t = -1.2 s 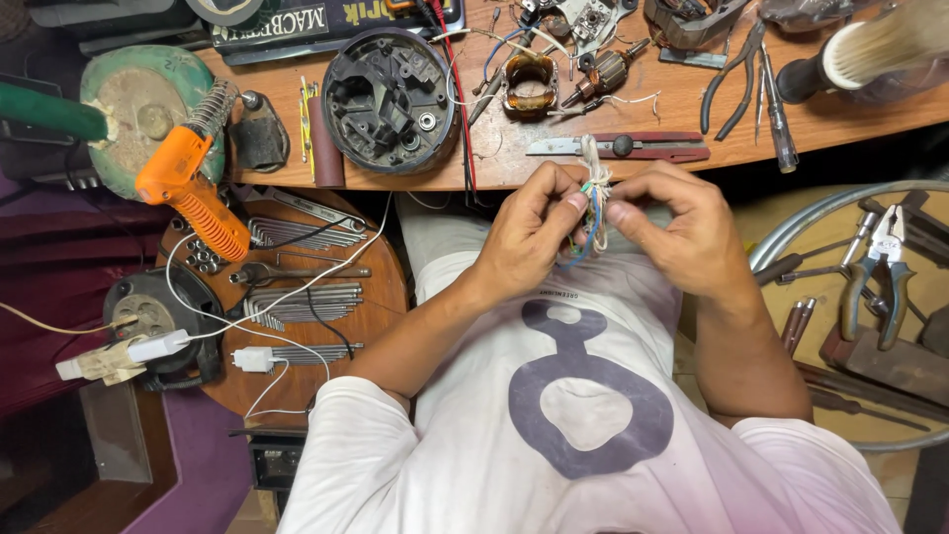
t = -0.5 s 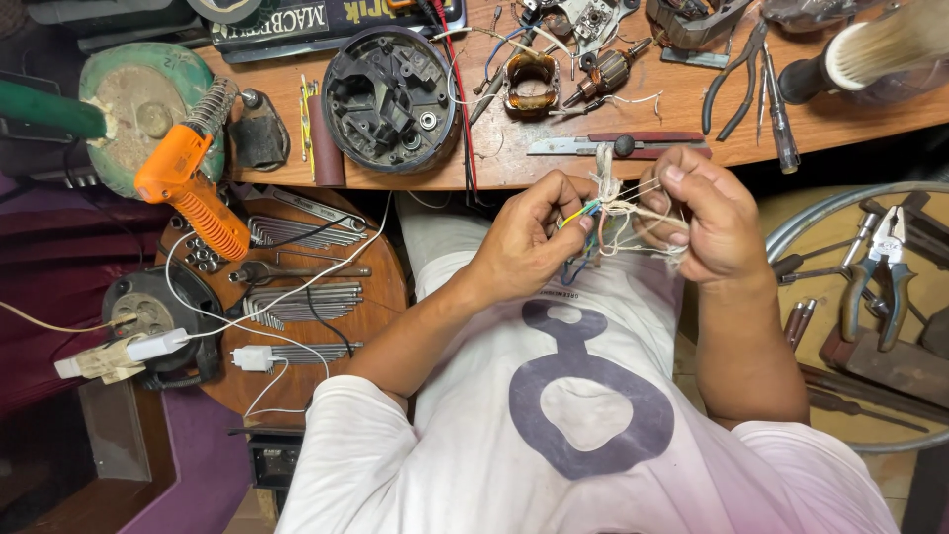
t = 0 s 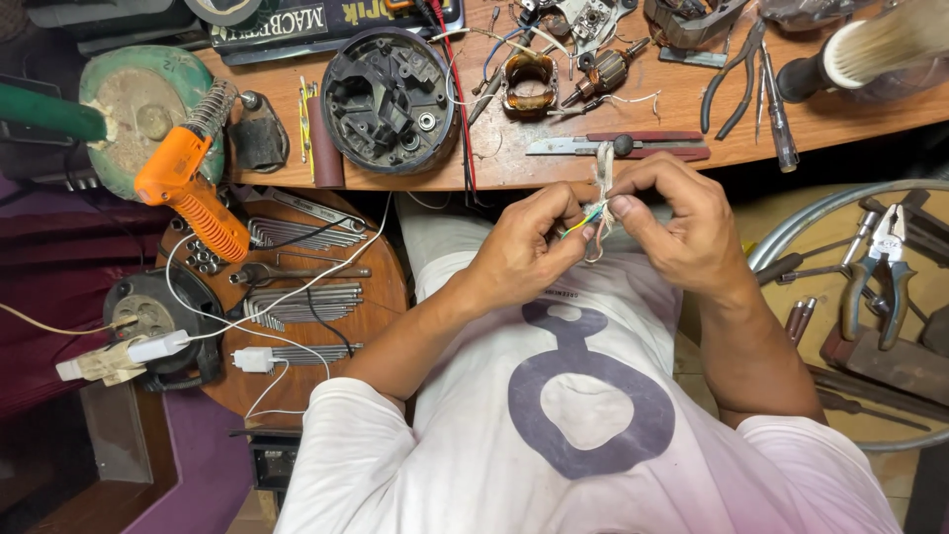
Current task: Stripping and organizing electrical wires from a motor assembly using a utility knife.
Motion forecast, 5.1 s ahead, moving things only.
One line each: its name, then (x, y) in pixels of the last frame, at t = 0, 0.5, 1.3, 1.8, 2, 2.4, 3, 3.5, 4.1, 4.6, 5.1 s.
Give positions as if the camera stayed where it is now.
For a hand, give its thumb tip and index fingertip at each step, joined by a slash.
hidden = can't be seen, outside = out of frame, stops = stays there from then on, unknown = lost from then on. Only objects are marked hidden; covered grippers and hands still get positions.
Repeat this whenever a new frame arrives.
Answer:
bundle of white and colored wires: (601, 209) (602, 210) (601, 203) (592, 217) (596, 218) (586, 222) (598, 227) (597, 228) (598, 231) (590, 233) (597, 238)
left hand: (593, 230)/(576, 235) (585, 233)/(565, 241) (587, 229)/(569, 236) (567, 249)/(551, 248) (583, 247)/(566, 247) (580, 218)/(577, 221) (589, 221)/(589, 221) (586, 238)/(583, 231) (564, 215)/(597, 178) (585, 219)/(600, 207) (592, 211)/(609, 200)
right hand: (615, 200)/(612, 193) (640, 171)/(644, 170) (615, 200)/(626, 193) (691, 169)/(682, 155) (615, 214)/(616, 197) (601, 216)/(599, 212) (609, 224)/(616, 222) (615, 224)/(621, 216) (625, 231)/(639, 211) (635, 230)/(624, 195) (618, 222)/(623, 216)

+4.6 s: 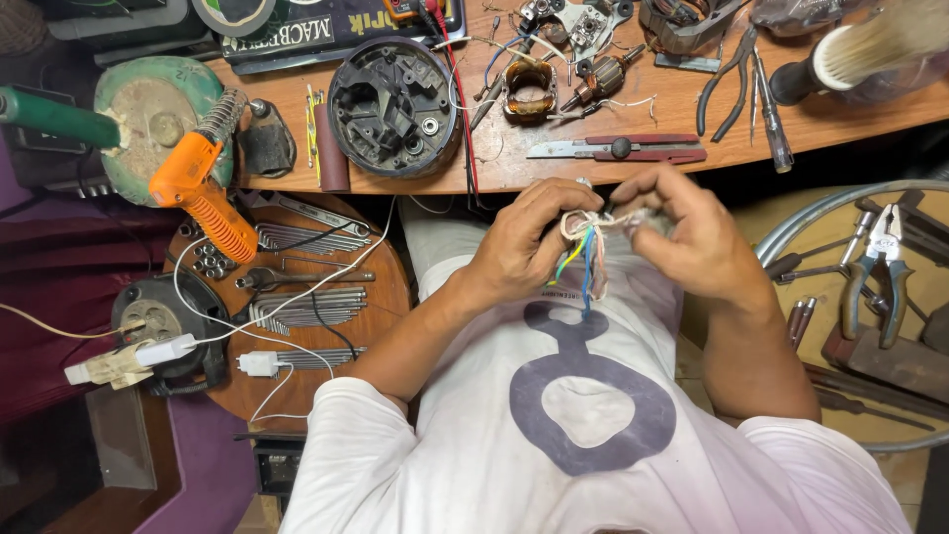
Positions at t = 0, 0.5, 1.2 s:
right hand: (634, 231)/(622, 196) (617, 221)/(621, 216) (617, 212)/(621, 210)

